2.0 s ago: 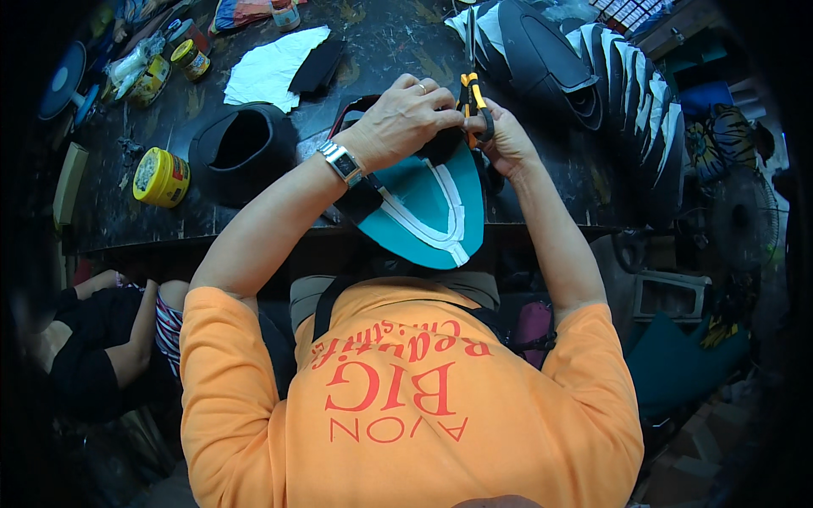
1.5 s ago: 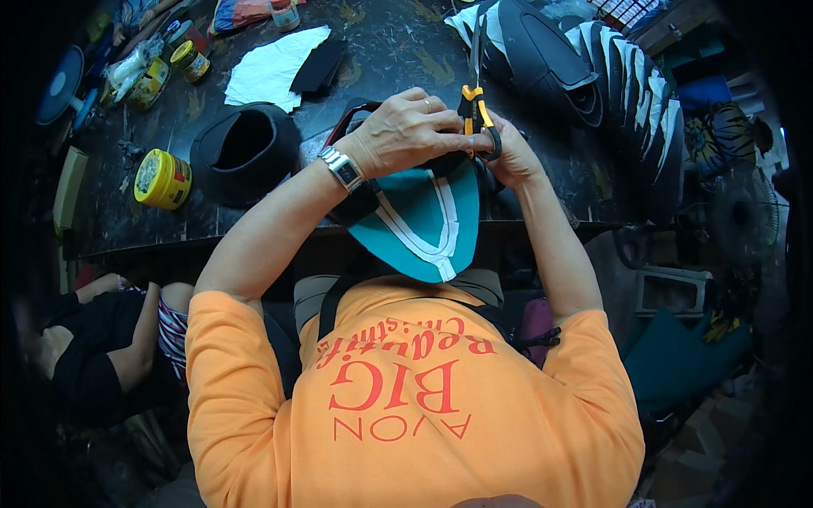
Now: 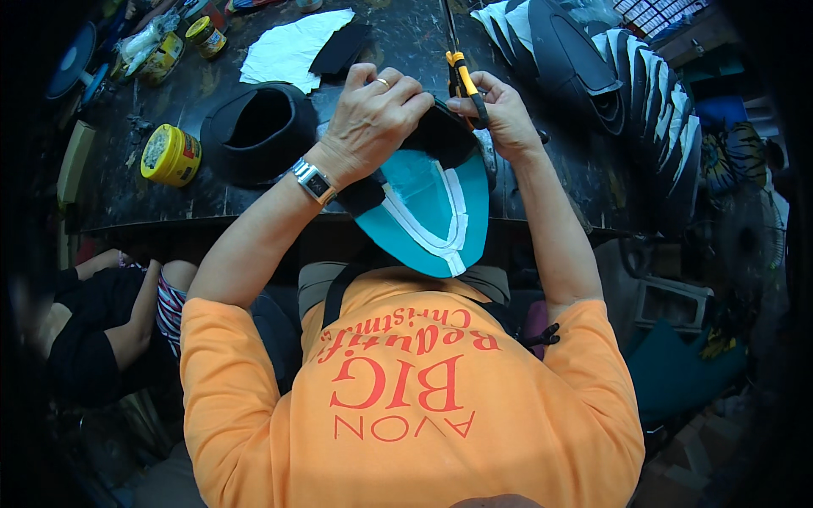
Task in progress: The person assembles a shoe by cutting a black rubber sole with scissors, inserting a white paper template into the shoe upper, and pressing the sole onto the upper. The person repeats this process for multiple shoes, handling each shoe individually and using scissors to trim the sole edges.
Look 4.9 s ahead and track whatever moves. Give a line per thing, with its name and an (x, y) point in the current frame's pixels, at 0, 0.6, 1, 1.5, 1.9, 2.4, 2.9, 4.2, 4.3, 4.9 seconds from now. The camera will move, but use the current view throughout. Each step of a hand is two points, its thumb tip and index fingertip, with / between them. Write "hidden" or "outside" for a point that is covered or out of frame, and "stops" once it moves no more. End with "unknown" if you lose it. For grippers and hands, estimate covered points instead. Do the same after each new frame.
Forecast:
black shoe upper with teal lining: (417, 185) (413, 189) (410, 193) (422, 193) (440, 188) (434, 185) (436, 181) stops
yellow and black scissors: (459, 69) (463, 88) (451, 99) (473, 110) (472, 99) (482, 115) (521, 125) (500, 230) (499, 230) (552, 211)
left hand: (411, 107)/(426, 96) (427, 131)/(431, 128) (437, 148)/(440, 140) (450, 155)/(458, 148) (450, 157)/(455, 150) (455, 156)/(462, 152) (455, 147)/(463, 142) (472, 143)/(474, 139) (474, 142)/(474, 140) (462, 147)/(470, 142)
right hand: (446, 105)/(455, 87) (455, 121)/(465, 102) (462, 132)/(468, 116) (474, 146)/(483, 130) (483, 125)/(486, 113) (478, 141)/(491, 129) (520, 158)/(530, 153) (509, 258)/(528, 257) (510, 257)/(528, 257) (567, 240)/(575, 238)

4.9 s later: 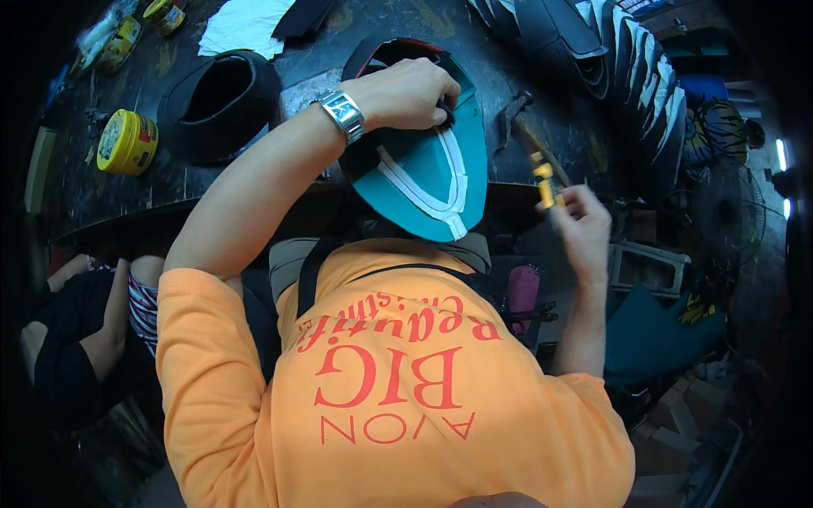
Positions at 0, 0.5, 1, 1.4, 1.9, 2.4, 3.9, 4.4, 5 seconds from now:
black shoe upper with teal lining: (414, 142) (415, 142) (416, 142) (423, 155) (413, 134) (413, 134) (413, 134) (416, 134) (396, 119)
yellow and black scissors: (544, 173) (566, 132) stops
white lining with black tongue: hidden hidden hidden hidden hidden hidden hidden (539, 59) (570, 267)
black shoe upper: (220, 105) (220, 105) (220, 105) (220, 105) (214, 101) (213, 92) (204, 99) stops
stack of white linings with black tongues: (262, 24) (262, 24) (262, 24) (262, 24) (262, 24) (260, 17) (339, 2) (338, 13) (338, 13)
left hand: (439, 108)/(446, 103) (440, 102)/(447, 95) (443, 104)/(445, 98) (449, 135)/(483, 109) (251, 122)/(246, 96) (216, 132)/(223, 113) (353, 52)/(357, 39) (348, 89)/(355, 58) (443, 178)/(458, 133)
right hand: (551, 204)/(559, 202) (505, 125)/(520, 111) (488, 112)/(491, 111) (553, 155)/(544, 137) (348, 62)/(339, 52) (302, 41)/(283, 22) outside (629, 142)/(628, 74) (632, 195)/(607, 145)

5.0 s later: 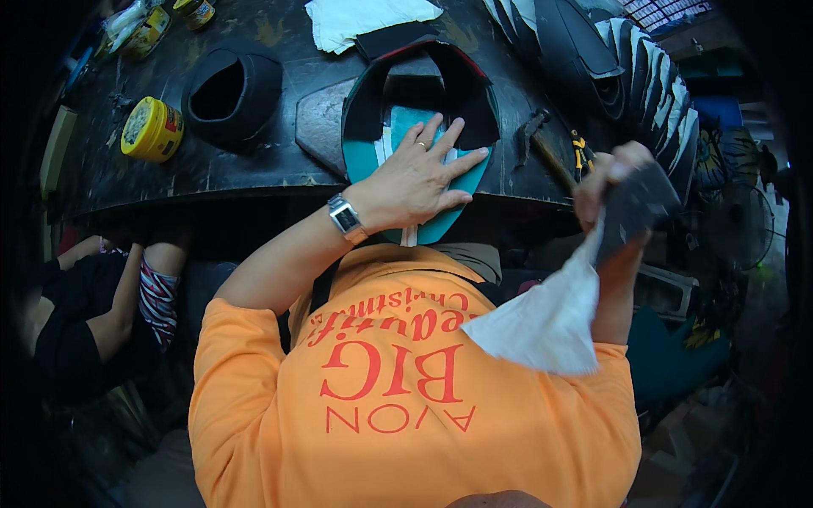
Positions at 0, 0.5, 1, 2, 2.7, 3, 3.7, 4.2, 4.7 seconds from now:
black shoe upper with teal lining: (419, 130) (420, 81) (420, 81) (417, 98) (416, 102) (416, 104) (417, 106) (420, 107) (423, 101)
white lining with black tongue: (578, 279) (438, 177) (419, 219) (413, 177) (410, 178) (410, 178) (409, 179) (409, 177) (426, 179)
left hand: (461, 189)/(478, 146) (412, 155)/(404, 140) (373, 210)/(369, 199) (380, 135)/(382, 127) (378, 131)/(382, 121) (377, 130)/(381, 118) (380, 126)/(378, 115) (379, 130)/(374, 104) (401, 148)/(417, 131)
right hand: (640, 212)/(618, 165) (467, 136)/(460, 122) (464, 209)/(472, 194) (458, 146)/(455, 131) (460, 145)/(455, 132) (460, 143)/(457, 133) (460, 144)/(454, 133) (459, 143)/(456, 134) (485, 147)/(492, 130)

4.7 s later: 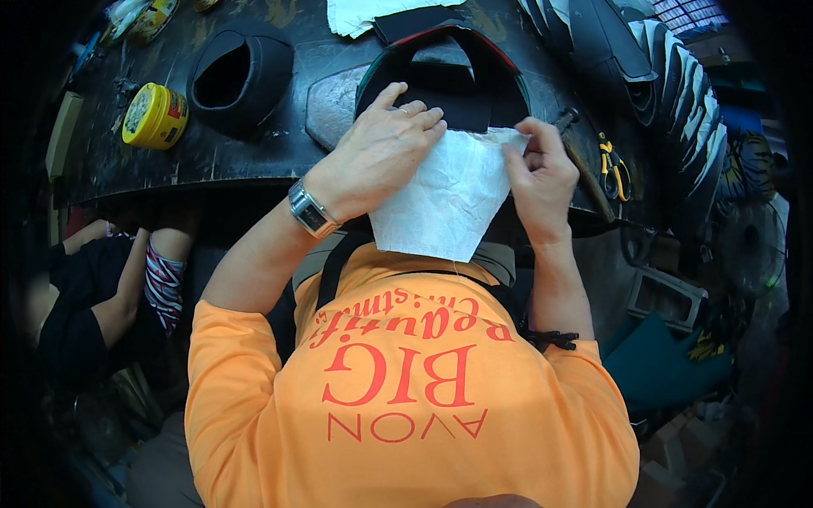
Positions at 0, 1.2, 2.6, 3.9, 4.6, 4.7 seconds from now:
black shoe upper with teal lining: (445, 91) (366, 143) (421, 92) (434, 93) (453, 101) (452, 100)
white lining with black tongue: (445, 175) (356, 270) (418, 176) (435, 184) (496, 163) (496, 163)
left hand: (419, 141)/(437, 122) (335, 190)/(381, 154) (457, 171)/(469, 134) (463, 172)/(475, 131) (425, 152)/(405, 139) (426, 152)/(405, 141)
right hand: (510, 145)/(518, 127) (381, 251)/(353, 192) (490, 92)/(491, 87) (503, 129)/(519, 103) (439, 175)/(444, 114) (439, 179)/(445, 115)

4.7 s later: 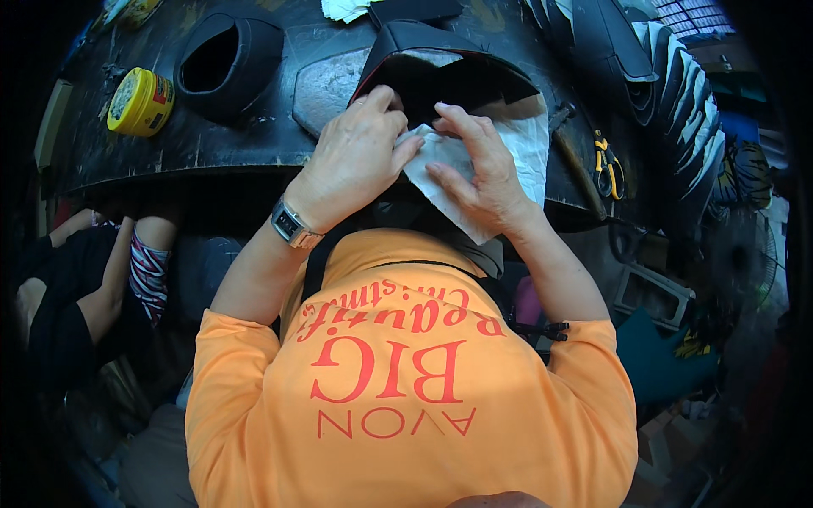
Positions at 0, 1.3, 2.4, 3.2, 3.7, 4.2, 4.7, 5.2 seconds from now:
black shoe upper with teal lining: (447, 89) (441, 92) (444, 99) (438, 89) (438, 84) (431, 85) (428, 99) (423, 106)
white lining with black tongue: (489, 155) (503, 154) (491, 166) (456, 182) (445, 182) (435, 185) (435, 192) (442, 187)
left hand: (418, 141)/(396, 129) (394, 138)/(391, 125) (391, 106)/(383, 99) (396, 152)/(383, 114) (373, 152)/(349, 111) (355, 139)/(341, 116) (352, 143)/(350, 112) (340, 163)/(345, 154)
right hand: (429, 169)/(439, 104) (436, 165)/(426, 145) (429, 170)/(414, 153) (407, 143)/(408, 118) (404, 118)/(398, 102) (399, 129)/(399, 115) (398, 168)/(390, 152) (378, 220)/(374, 147)

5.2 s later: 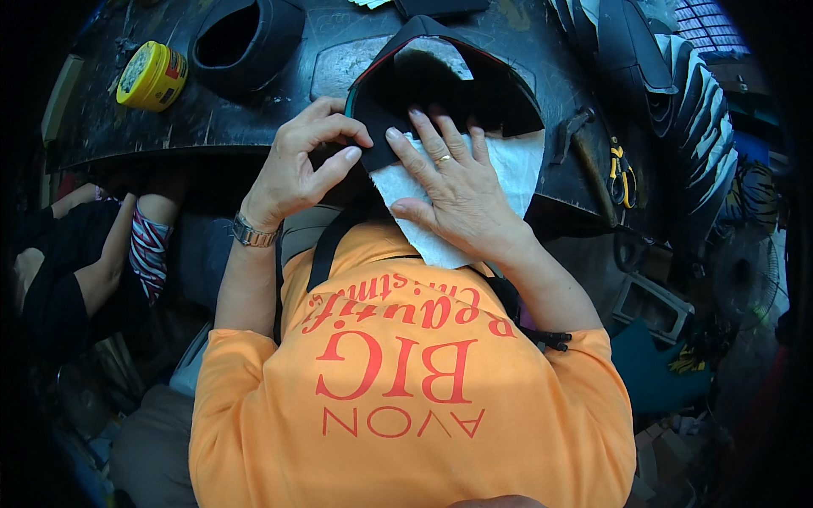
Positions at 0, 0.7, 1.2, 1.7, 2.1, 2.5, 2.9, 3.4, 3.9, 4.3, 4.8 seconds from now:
black shoe upper with teal lining: (445, 97) (452, 103) (449, 87) (476, 80) (447, 92) (450, 94) (466, 101) (481, 99) (477, 99) (433, 92) (451, 99)
white lining with black tongue: (457, 180) (457, 182) (474, 185) (454, 191) stops
claw hammer with wooden handle: (584, 156) (585, 151) (609, 192) (609, 192) (591, 150) (503, 145) (493, 111) (453, 160) (452, 131) (468, 139) (500, 124)
left hand: (355, 148)/(361, 139) (403, 59)/outside (484, 195)/(484, 113) (452, 142)/(458, 101) (426, 11)/(433, 1) (451, 35)/(468, 15) (425, 46)/(461, 2) (404, 74)/(456, 22) (425, 49)/(447, 25) (421, 48)/(433, 26) (496, 51)/(493, 34)
right hand: (389, 209)/(391, 135) (591, 166)/(604, 150) (519, 109)/(521, 100) (548, 123)/(552, 119) (588, 159)/(598, 146) (499, 163)/(498, 130) (490, 133)/(493, 94) (460, 176)/(461, 146) (457, 131)/(462, 96) (480, 151)/(480, 117) (491, 137)/(499, 111)

